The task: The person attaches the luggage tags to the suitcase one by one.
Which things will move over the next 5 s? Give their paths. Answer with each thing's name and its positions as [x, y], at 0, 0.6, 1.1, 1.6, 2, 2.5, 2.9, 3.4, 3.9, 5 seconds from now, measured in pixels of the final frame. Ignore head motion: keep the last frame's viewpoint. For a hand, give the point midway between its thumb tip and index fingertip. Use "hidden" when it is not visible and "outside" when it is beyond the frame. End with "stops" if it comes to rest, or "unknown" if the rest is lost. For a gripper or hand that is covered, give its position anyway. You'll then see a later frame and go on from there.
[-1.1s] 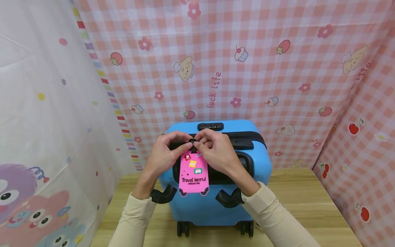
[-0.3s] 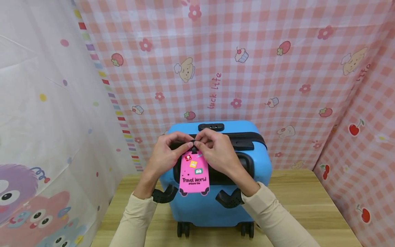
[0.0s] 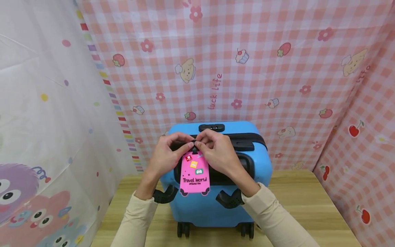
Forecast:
right hand: [195, 142] [195, 141] [196, 141] [196, 139] [203, 142] [241, 149] [275, 159] [279, 186] [275, 208] [278, 222]

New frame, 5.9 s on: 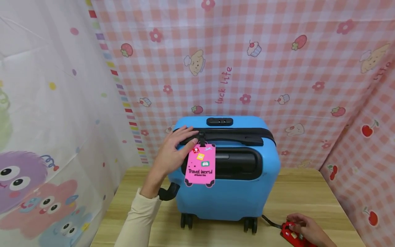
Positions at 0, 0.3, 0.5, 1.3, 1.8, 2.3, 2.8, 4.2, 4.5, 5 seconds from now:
red luggage tag: [296, 236] [297, 236] [298, 236] [301, 235] [301, 228] [301, 216] [305, 205] [301, 180] [295, 180] [280, 187]
right hand: [283, 217] [283, 217] [284, 218] [290, 216] [289, 207] [287, 197] [293, 184] [298, 157] [292, 155] [275, 158]

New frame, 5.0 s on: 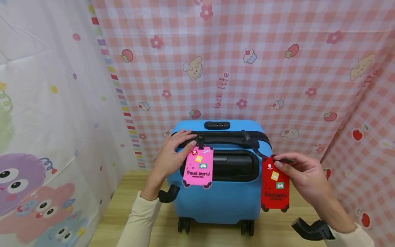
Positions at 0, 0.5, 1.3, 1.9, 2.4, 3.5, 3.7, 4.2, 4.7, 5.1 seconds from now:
red luggage tag: [275, 184] [266, 191] [258, 191] [246, 185] [232, 179] [235, 174] [234, 172] [228, 170] stops
left hand: [195, 138] [195, 138] [196, 135] [206, 129] [220, 137] [220, 140] [220, 138] [215, 131] [217, 133] [218, 127]
right hand: [271, 160] [261, 165] [249, 162] [241, 157] [230, 153] [225, 149] [225, 147] [223, 147] [224, 147] [221, 148]

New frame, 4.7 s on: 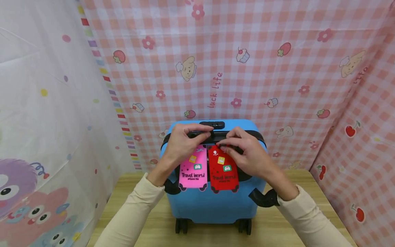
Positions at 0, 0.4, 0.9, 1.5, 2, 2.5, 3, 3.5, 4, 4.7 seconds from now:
left hand: [211, 132] [211, 127] [214, 130] [215, 134] [215, 135] [215, 136] [215, 137] [215, 136] [216, 138] [218, 139]
right hand: [218, 146] [215, 148] [216, 146] [215, 142] [221, 135] [219, 137] [218, 137] [218, 137] [217, 136] [218, 139]

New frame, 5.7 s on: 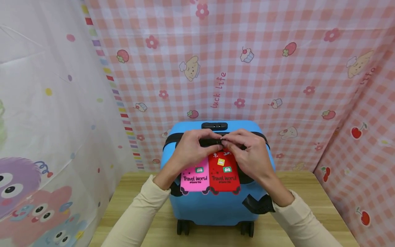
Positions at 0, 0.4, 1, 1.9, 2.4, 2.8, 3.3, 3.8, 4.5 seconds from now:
right hand: [220, 140] [221, 141] [222, 143] [223, 135] [224, 133] [223, 134] [222, 136] [221, 138] [219, 140]

